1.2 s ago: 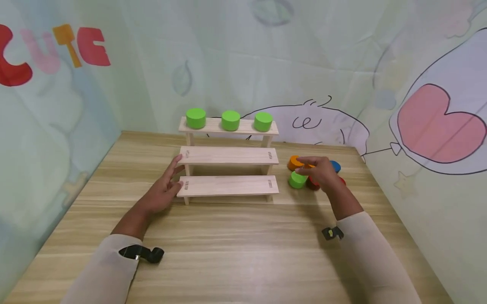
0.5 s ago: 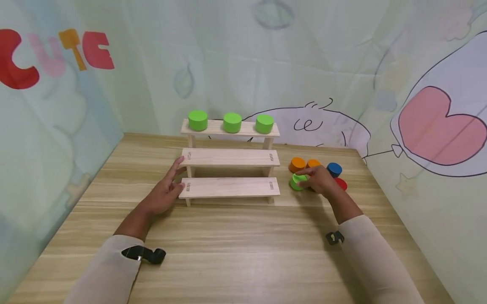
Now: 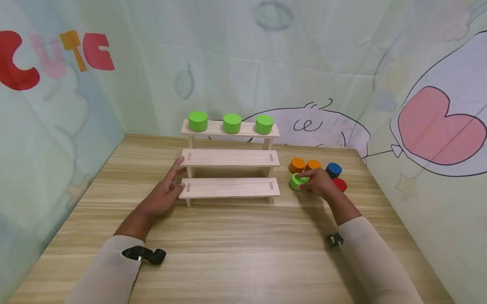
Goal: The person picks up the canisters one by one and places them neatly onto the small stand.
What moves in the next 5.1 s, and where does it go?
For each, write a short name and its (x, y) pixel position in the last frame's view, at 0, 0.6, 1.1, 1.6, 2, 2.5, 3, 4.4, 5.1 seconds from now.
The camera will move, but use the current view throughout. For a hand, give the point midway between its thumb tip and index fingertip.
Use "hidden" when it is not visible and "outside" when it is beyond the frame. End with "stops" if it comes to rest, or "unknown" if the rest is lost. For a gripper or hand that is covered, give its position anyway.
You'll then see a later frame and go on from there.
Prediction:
green round canister: (298, 182) (297, 181) (297, 177) (297, 167) (298, 158) (291, 153) (278, 148) (207, 146) (200, 152)
right hand: (287, 182) (286, 181) (285, 175) (286, 164) (287, 156) (282, 150) (267, 144) (197, 146) (189, 152)

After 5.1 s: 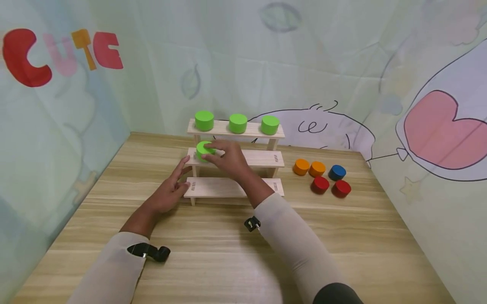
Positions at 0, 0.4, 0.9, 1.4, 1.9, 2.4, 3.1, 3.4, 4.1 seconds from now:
right hand: (195, 151) (194, 152) (195, 152) (204, 153) (219, 154) (224, 153) (267, 145) (282, 146) (300, 153)

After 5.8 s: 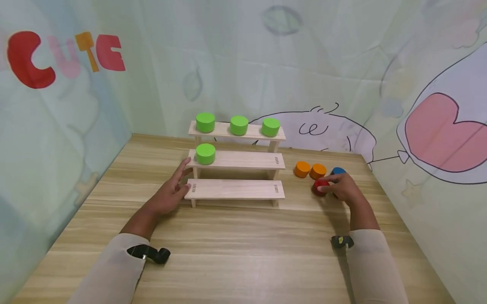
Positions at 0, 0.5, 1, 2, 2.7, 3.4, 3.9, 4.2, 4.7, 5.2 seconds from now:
red round canister: (320, 187) (320, 188) (321, 187) (318, 167) (313, 157) (297, 142) (273, 138) (258, 141) (244, 148) (240, 152)
right hand: (309, 183) (309, 185) (308, 185) (307, 165) (303, 154) (289, 141) (262, 137) (246, 139) (232, 146) (228, 150)

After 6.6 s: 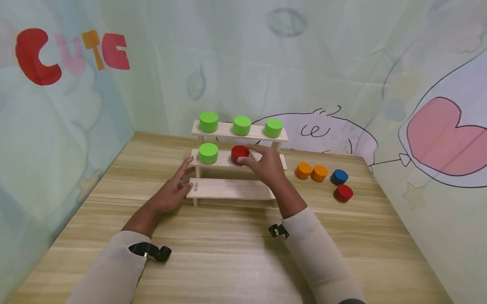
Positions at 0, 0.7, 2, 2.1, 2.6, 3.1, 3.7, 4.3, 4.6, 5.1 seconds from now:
right hand: (233, 152) (248, 156) (307, 165) (309, 167) (319, 170) (325, 179) (331, 188) (332, 190) (330, 189) (327, 184)

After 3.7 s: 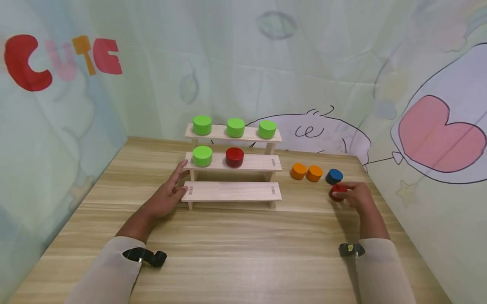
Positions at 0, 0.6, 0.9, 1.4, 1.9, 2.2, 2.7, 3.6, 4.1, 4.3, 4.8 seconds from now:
red round canister: (338, 193) (339, 193) (338, 193) (335, 189) (334, 172) (333, 164) (322, 151) (287, 139) (272, 148) (269, 152) (267, 156)
right hand: (327, 188) (327, 189) (326, 189) (322, 184) (320, 168) (319, 161) (309, 149) (276, 136) (260, 144) (257, 148) (254, 152)

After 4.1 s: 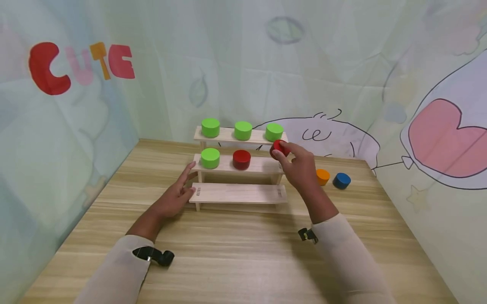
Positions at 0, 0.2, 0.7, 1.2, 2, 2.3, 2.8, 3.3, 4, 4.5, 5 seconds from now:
red round canister: (279, 150) (276, 155) (274, 158) stops
right hand: (267, 147) (264, 151) (261, 154) (261, 157) (267, 157) (275, 155) (289, 151) (294, 158) (293, 171) stops

